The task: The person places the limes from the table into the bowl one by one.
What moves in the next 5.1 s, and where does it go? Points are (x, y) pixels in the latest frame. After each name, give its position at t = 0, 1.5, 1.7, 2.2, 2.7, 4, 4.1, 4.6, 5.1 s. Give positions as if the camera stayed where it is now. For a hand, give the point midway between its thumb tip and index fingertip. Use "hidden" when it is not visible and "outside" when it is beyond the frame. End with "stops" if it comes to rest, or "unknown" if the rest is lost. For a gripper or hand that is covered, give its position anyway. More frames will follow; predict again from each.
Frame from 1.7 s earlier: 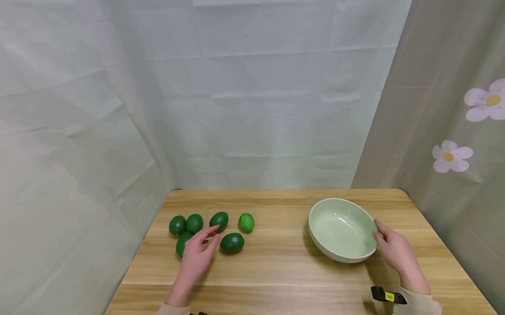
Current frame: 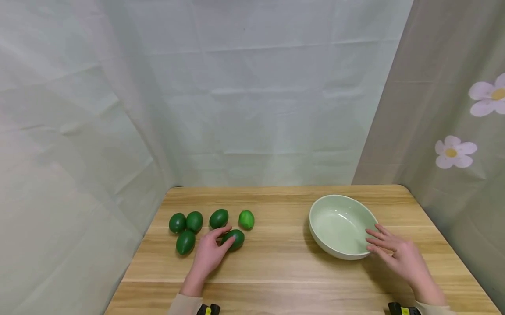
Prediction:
dark green lime: (233, 240) (231, 235) (234, 232) (249, 228) (258, 227) (285, 224) (290, 224) (310, 226) (332, 227)
left hand: (224, 233) (224, 233) (226, 231) (242, 228) (250, 227) (278, 222) (282, 220) (304, 225) (326, 226)

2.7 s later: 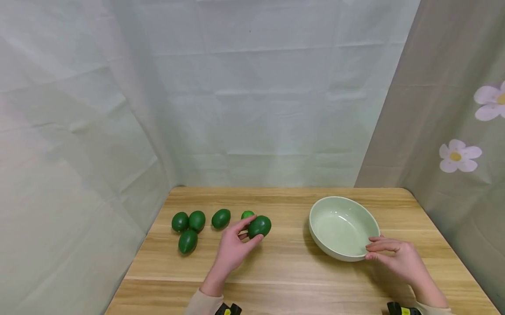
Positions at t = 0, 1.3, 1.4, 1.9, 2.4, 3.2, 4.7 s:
dark green lime: (260, 227) (287, 225) (292, 225) (312, 227) (334, 229) (344, 238) (347, 246)
left hand: (252, 227) (280, 223) (284, 221) (306, 226) (328, 228) (339, 242) (345, 241)

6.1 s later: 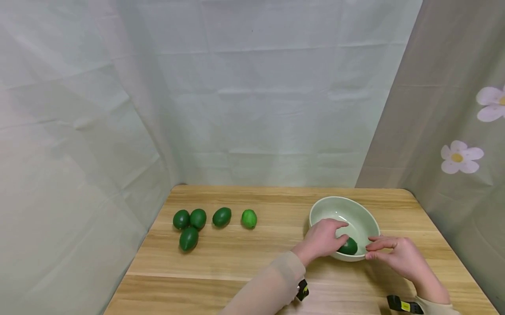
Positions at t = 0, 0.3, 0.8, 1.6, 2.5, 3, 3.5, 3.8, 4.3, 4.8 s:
left hand: (341, 231) (340, 230) (336, 225) (328, 219) (311, 214) (304, 213) (298, 212) (294, 211) (286, 211) (272, 210)

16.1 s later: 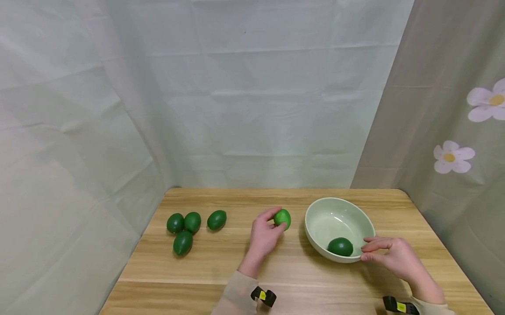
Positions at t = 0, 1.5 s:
small bright green lime: (282, 220) (307, 222)
left hand: (276, 217) (303, 220)

